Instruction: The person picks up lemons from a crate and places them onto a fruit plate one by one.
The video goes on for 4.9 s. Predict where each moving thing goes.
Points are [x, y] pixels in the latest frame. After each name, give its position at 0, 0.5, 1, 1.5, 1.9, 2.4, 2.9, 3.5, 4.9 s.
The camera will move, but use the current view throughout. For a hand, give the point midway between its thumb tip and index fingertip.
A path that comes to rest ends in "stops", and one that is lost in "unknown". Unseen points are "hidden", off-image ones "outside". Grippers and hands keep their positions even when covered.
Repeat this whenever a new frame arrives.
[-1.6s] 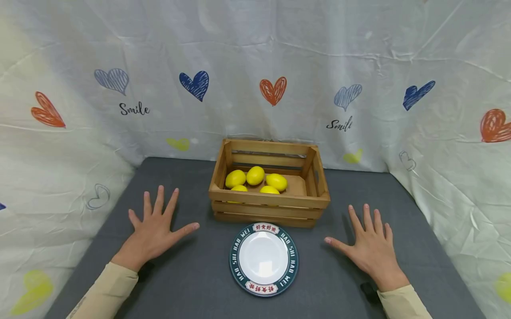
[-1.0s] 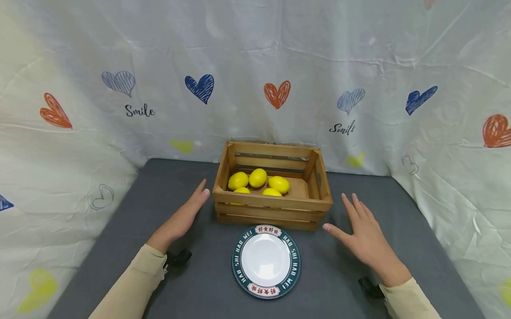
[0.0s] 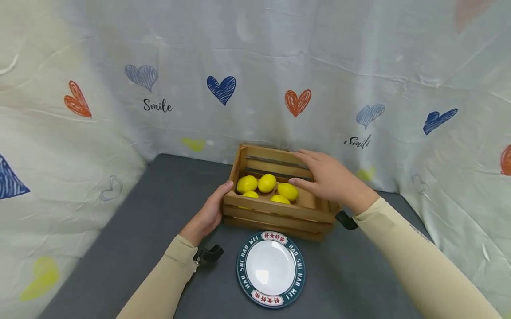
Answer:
yellow lemon: [247, 184] [247, 184] [247, 184] [246, 185] [246, 188] [255, 183] [282, 183] [286, 222] [268, 252]
right hand: [290, 168] [256, 174] [244, 183] [241, 187] [241, 190] [249, 183] [279, 186] [283, 225] [266, 251]

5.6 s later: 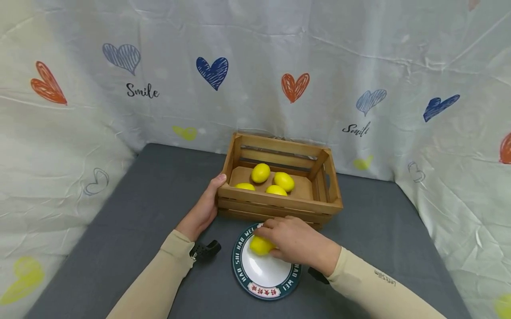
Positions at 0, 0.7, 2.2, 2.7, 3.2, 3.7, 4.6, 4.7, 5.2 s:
yellow lemon: [260, 174] [260, 174] [257, 179] [259, 174] [275, 174] [294, 188] [290, 250] [289, 254] [286, 257]
right hand: [260, 245] [248, 181] [252, 183] [255, 176] [270, 179] [289, 195] [287, 253] [286, 256] [284, 259]

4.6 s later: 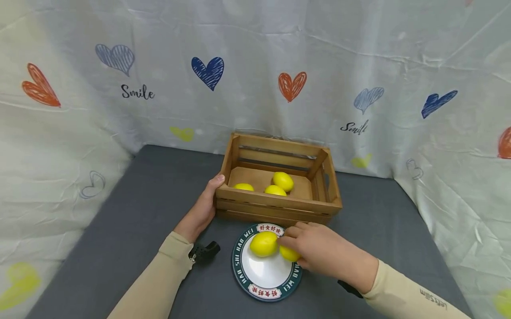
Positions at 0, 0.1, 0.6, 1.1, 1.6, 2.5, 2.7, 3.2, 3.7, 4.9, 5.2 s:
yellow lemon: [283, 182] [283, 182] [283, 182] [283, 182] [283, 182] [283, 182] [283, 182] [283, 182] [275, 181] [280, 173] [287, 171]
right hand: [287, 254] [286, 257] [283, 260] [282, 262] [282, 258] [272, 186] [272, 173] [274, 174] [271, 183] [277, 179] [283, 177]

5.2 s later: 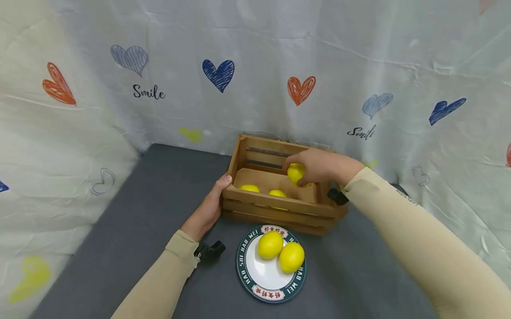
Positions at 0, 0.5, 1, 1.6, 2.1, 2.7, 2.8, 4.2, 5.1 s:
yellow lemon: [297, 174] [302, 184] [285, 219] [260, 259] [254, 279] [254, 271] [254, 270] [254, 262] [254, 262]
right hand: [289, 179] [292, 191] [277, 225] [254, 267] [247, 286] [247, 280] [246, 279] [251, 191] [241, 185]

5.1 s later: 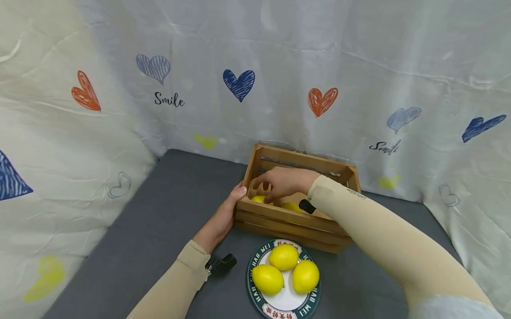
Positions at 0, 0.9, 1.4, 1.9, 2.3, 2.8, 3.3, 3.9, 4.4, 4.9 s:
yellow lemon: [259, 200] [258, 200] [266, 194] [290, 190] [309, 191] [321, 208] [311, 238] [293, 285] [286, 300] [283, 304]
right hand: [256, 195] [256, 201] [263, 196] [284, 194] [302, 195] [313, 212] [303, 245] [288, 291] [282, 305] [278, 308]

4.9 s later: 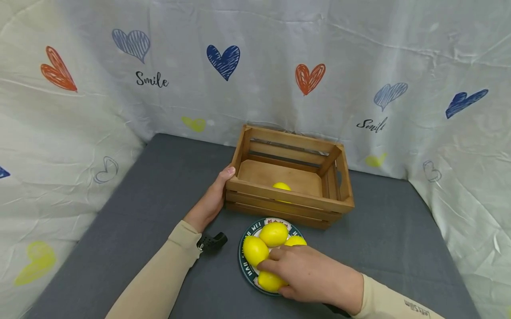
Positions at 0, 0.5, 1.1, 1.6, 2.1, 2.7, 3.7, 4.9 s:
yellow lemon: [282, 187] [282, 187] [282, 187] [282, 187] [282, 187] [277, 188] [280, 185] [317, 186]
right hand: [267, 283] [271, 284] [275, 255] [277, 191] [277, 174] [271, 188] [277, 191] [307, 191]

